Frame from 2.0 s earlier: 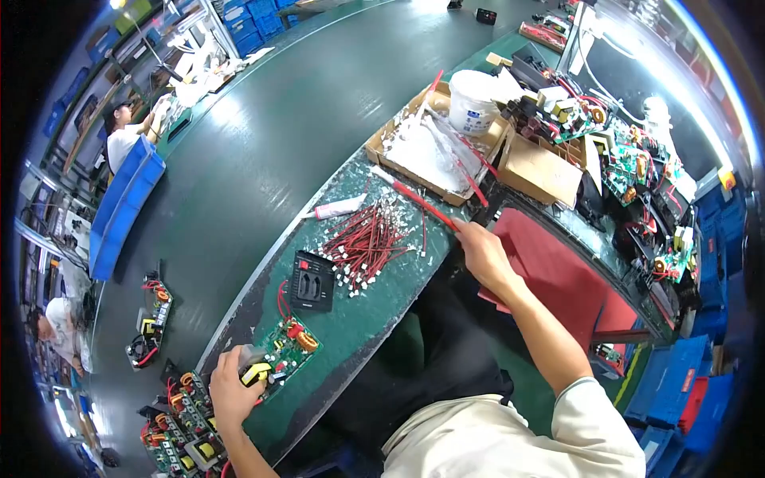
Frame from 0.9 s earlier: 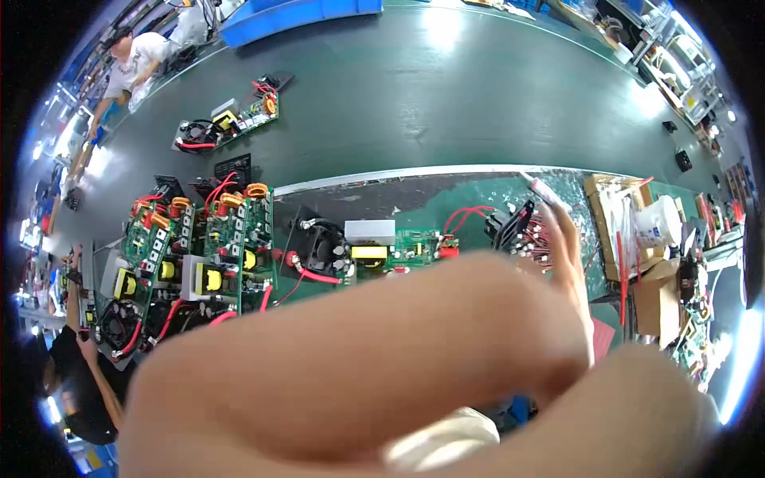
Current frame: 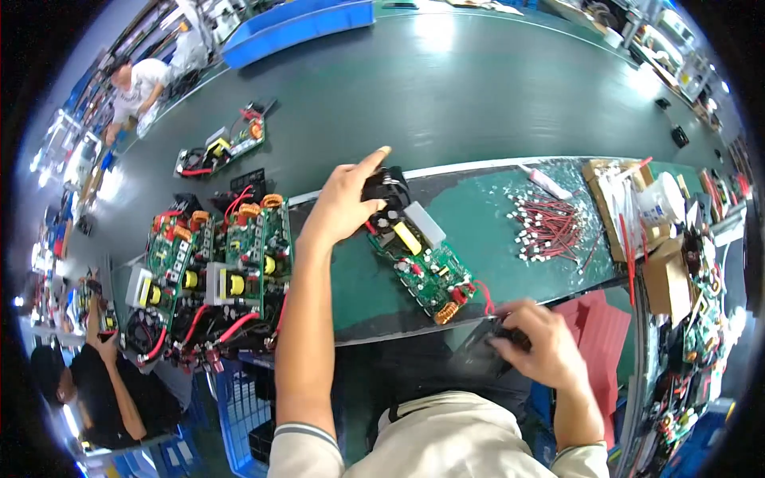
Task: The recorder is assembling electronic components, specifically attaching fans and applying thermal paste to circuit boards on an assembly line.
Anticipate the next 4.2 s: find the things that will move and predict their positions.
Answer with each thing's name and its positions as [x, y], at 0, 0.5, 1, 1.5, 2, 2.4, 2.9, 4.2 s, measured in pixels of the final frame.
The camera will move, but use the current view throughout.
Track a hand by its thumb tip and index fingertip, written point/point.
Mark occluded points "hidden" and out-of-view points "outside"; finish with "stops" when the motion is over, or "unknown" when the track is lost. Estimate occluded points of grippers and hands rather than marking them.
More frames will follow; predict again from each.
left hand: [380, 206]/[385, 149] [353, 167]/[337, 150] [274, 124]/[282, 120] [340, 224]/[339, 192] [380, 230]/[384, 213] [387, 223]/[385, 210] [373, 232]/[375, 216] [358, 219]/[347, 203]
right hand: [497, 346]/[508, 328] [483, 365]/[487, 352] [350, 359]/[326, 356] [433, 267]/[425, 254] [418, 188]/[410, 154] [417, 174]/[413, 164] [421, 175]/[421, 171] [423, 180]/[427, 174]

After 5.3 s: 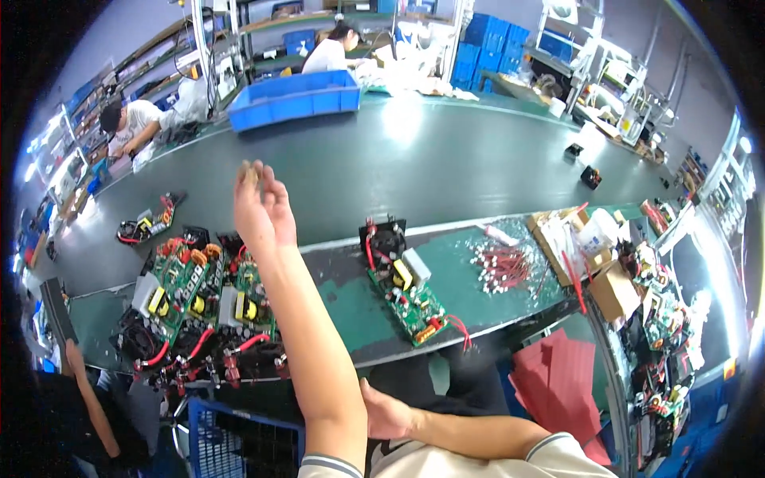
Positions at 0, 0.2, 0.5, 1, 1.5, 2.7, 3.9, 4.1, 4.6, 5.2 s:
left hand: [249, 172]/[245, 164] [251, 167]/[248, 161] [365, 228]/[359, 218] [355, 198]/[349, 190] [309, 159]/[306, 153] [368, 232]/[365, 224] [379, 272]/[385, 258] [377, 273]/[384, 260] [390, 269]/[390, 258] [395, 261]/[397, 256]
right hand: [362, 377]/[322, 394] [367, 390]/[324, 414] [395, 368]/[388, 362] [389, 358]/[381, 340] [342, 397]/[312, 421] [437, 311]/[415, 277] [412, 235]/[416, 225] [413, 233]/[415, 225] [414, 237]/[415, 233] [412, 243]/[412, 236]

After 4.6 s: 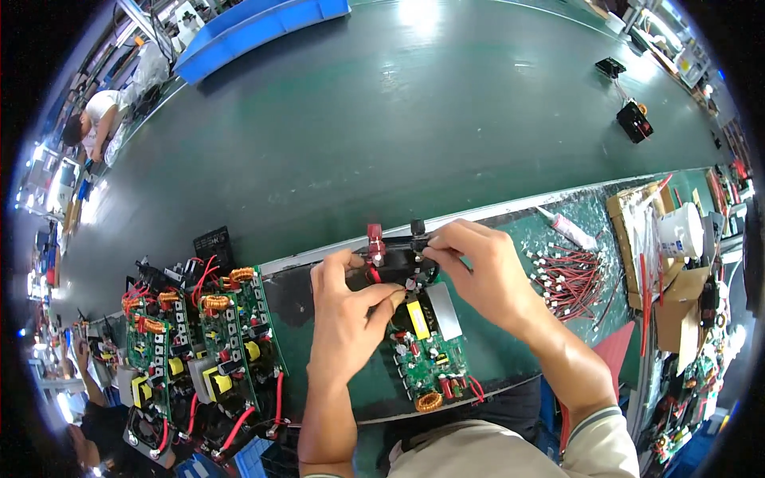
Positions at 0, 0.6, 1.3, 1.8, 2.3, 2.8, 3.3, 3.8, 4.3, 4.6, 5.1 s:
black fan panel with terminals: [396, 259] [406, 252] [406, 251] [414, 254] [410, 251] [415, 251] [409, 253] [404, 249] [400, 249] [397, 248] [407, 255]
left hand: [399, 301]/[399, 284] [408, 283]/[411, 277] [405, 282]/[415, 267] [407, 286]/[411, 268] [416, 287]/[433, 248] [423, 308]/[426, 257] [423, 303]/[414, 259] [418, 301]/[413, 259] [411, 300]/[414, 258] stops
right hand: [438, 251]/[440, 245] [434, 261]/[434, 250] [438, 253]/[432, 242] [439, 258]/[436, 252] [441, 259]/[432, 256] [436, 270]/[425, 270] [427, 266]/[422, 263] [422, 261]/[416, 257] [415, 260]/[416, 255] [411, 261]/[406, 254] [432, 258]/[431, 241]

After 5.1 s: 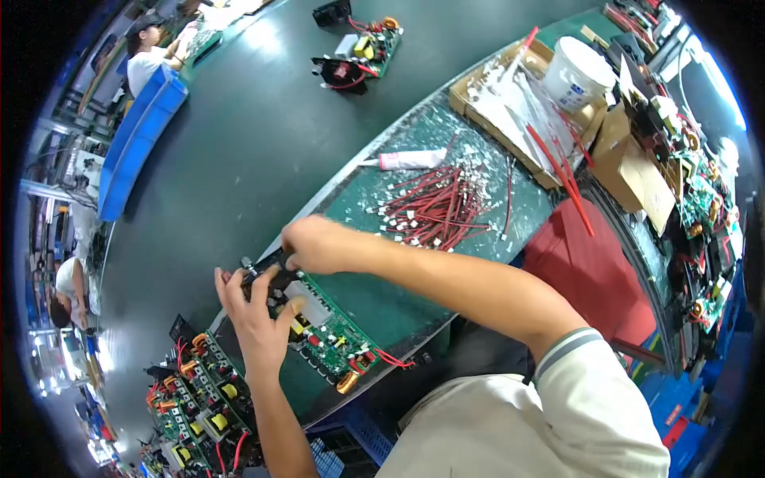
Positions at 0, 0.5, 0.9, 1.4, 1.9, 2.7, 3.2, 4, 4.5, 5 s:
white and pink paste tube: [409, 160] [368, 146] [276, 221] [209, 227] [229, 239] [320, 223] [354, 277] [346, 275] [345, 275] [369, 243]
left hand: [299, 299]/[273, 270] [268, 268]/[220, 235] [252, 232]/[210, 211] [188, 246]/[166, 234] [207, 255]/[181, 241] [287, 261]/[219, 228] [307, 308]/[290, 265] [308, 310]/[279, 279] [313, 307]/[280, 278] [290, 302]/[278, 275]
right hand: [299, 261]/[297, 246] [368, 163]/[361, 129] [296, 237]/[299, 179] [302, 258]/[305, 257] [307, 265]/[311, 263] [341, 200]/[311, 215] [356, 273]/[348, 264] [349, 271]/[343, 263] [349, 270]/[341, 263] [376, 238]/[368, 228]

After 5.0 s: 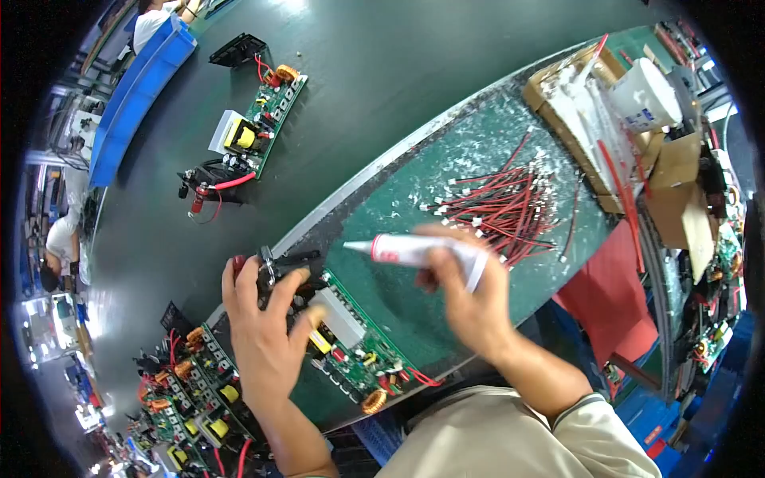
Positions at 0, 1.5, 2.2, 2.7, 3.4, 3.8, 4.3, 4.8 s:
black socket panel: hidden [397, 260] [385, 198] stops
white and pink paste tube: [421, 252] [496, 147] stops
red and black connector wire: hidden hidden [507, 195] [555, 175] [380, 348] [370, 336] [357, 298] [353, 298]
left hand: [309, 309]/[295, 276] [413, 383]/[408, 371] [462, 407]/[465, 391] [424, 387]/[419, 370] [369, 350]/[353, 321] [329, 359]/[310, 329] [375, 389]/[355, 356] [379, 378]/[351, 342]
right hand: [429, 245]/[418, 231] [438, 285]/[437, 233] [506, 191]/[505, 175] [611, 147]/[611, 136] [399, 362]/[392, 360] [382, 338]/[372, 326] [356, 325]/[352, 318] [354, 327]/[350, 321]

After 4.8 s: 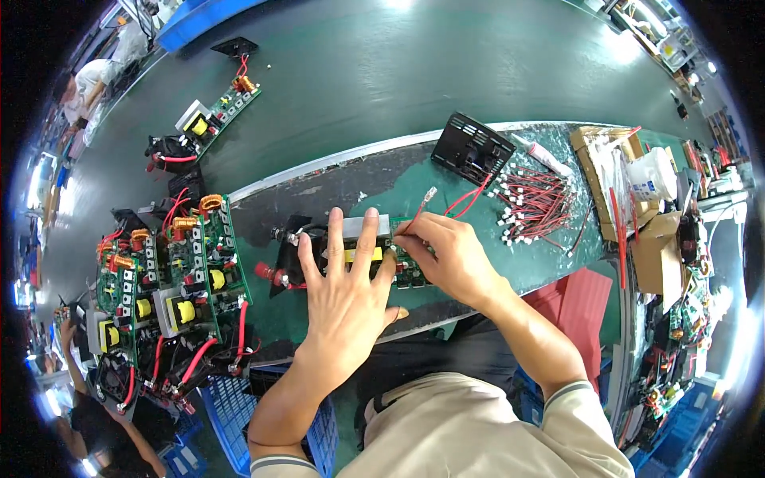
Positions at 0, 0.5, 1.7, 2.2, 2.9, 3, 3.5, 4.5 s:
black socket panel: [472, 151] [472, 151] [472, 151] [472, 151] [461, 149] [463, 149] [498, 205] [453, 225]
red and black connector wire: [415, 215] [408, 210] [427, 219] [424, 216] [425, 224] [434, 224] [455, 228] hidden
left hand: [396, 310]/[389, 259] [402, 301]/[387, 251] [412, 229]/[415, 219] [412, 222]/[412, 208] [423, 233]/[428, 219] [423, 238]/[429, 222] [449, 248]/[461, 232] [451, 258]/[452, 250]
right hand: [402, 243]/[402, 235] [399, 241]/[403, 233] [440, 217]/[435, 219] [444, 214]/[443, 221] [474, 141]/[481, 139] [471, 139]/[477, 136] [495, 234]/[507, 209] [470, 261]/[478, 229]

